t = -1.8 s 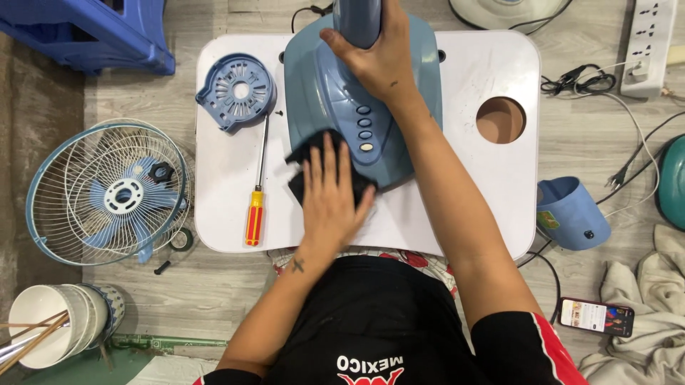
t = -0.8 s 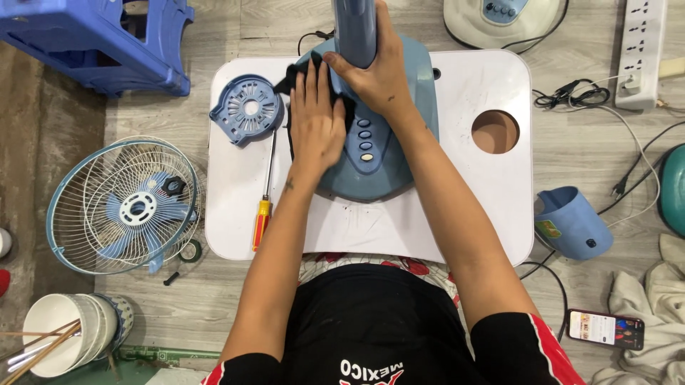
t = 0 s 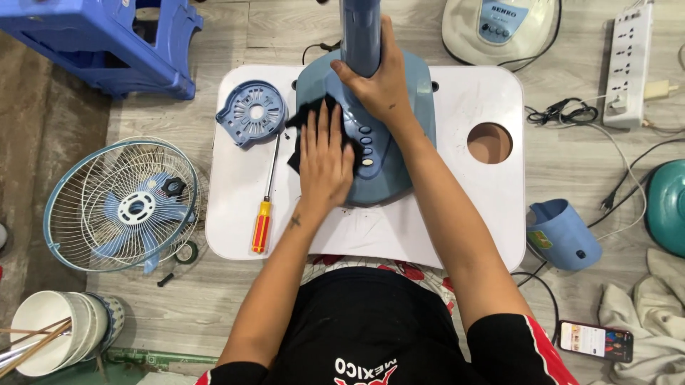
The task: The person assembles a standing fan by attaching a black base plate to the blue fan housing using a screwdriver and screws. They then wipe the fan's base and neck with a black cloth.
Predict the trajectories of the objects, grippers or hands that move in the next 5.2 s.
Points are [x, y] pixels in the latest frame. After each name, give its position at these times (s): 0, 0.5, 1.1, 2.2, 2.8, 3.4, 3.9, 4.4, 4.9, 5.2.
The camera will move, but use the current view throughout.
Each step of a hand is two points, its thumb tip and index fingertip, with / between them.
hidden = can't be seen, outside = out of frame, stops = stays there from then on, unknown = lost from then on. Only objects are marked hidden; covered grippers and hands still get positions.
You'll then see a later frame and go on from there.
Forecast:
black cloth: [316, 126] [316, 111] [322, 110] [306, 73] [293, 134] [368, 170] [413, 153] [469, 105] [418, 97] [431, 83]
blue fan body with exposed motor: [362, 77] [362, 54] [365, 49] [377, 83] [376, 87] [379, 91] [379, 91] [384, 92] [377, 88] [383, 90]
left hand: [350, 146]/[336, 106] [339, 121]/[341, 101] [334, 117]/[344, 103] [288, 95]/[266, 21] [296, 111]/[279, 77] [371, 157]/[372, 159] [396, 129]/[394, 117] [411, 123]/[385, 85] [390, 125]/[380, 72] [404, 127]/[391, 86]
right hand: [329, 64]/[358, 19] [332, 58]/[359, 15] [333, 71]/[373, 30] [364, 121]/[403, 62] [363, 126]/[399, 65] [402, 171]/[403, 123] [443, 116]/[446, 122] [514, 63]/[525, 55] [431, 76]/[433, 53] [436, 41]/[444, 32]

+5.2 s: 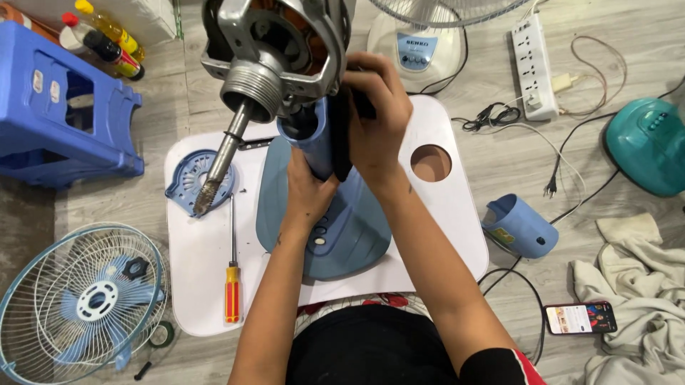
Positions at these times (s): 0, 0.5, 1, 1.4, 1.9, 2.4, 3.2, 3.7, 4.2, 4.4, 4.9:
black cloth: [341, 128] [337, 131] [334, 120] [342, 137] [356, 174] [399, 160] [395, 174] [377, 156] [357, 163] [345, 166] [364, 154]
blue fan body with exposed motor: [310, 137] [304, 140] [303, 137] [307, 137] [323, 141] [327, 146] [333, 127] [342, 132] [340, 132] stops
left hand: [340, 166]/[317, 132] [330, 160]/[318, 131] [334, 156]/[317, 129] [331, 154]/[316, 125] [346, 170]/[312, 119] [365, 147]/[322, 121] [375, 137]/[332, 119] [366, 134]/[325, 116] [361, 136]/[325, 115] [352, 133]/[325, 113] [358, 142]/[324, 117]
right hand: [336, 91]/[338, 84] [322, 152]/[329, 89] [325, 132]/[330, 83] [311, 150]/[320, 119] [368, 164]/[365, 144] [416, 149]/[407, 134] [428, 142]/[440, 129] [389, 124]/[401, 125] [367, 121]/[372, 124] [358, 138]/[357, 129] [355, 140]/[349, 122]

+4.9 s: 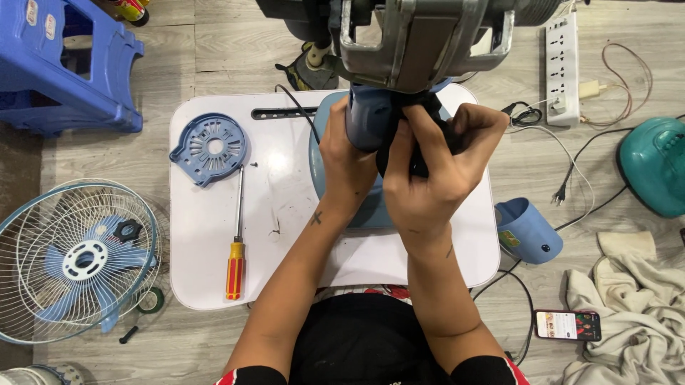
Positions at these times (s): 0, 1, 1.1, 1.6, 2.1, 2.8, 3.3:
black cloth: [412, 139] [338, 161] [341, 163] [365, 161] [374, 179] [658, 62] [560, 70]
blue fan body with exposed motor: [372, 113] [397, 88] [404, 85] [397, 75] [396, 81] [386, 112] [385, 109]
left hand: [392, 126]/[362, 95] [390, 131]/[361, 105] [389, 132]/[360, 106] [378, 136]/[347, 109] [397, 135]/[362, 101] [411, 140]/[370, 100] [411, 138]/[368, 95]
right hand: [403, 123]/[403, 101] [373, 150]/[378, 90] [380, 150]/[386, 91] [410, 152]/[412, 89] [412, 188]/[417, 133] [560, 82]/outside [556, 7]/outside

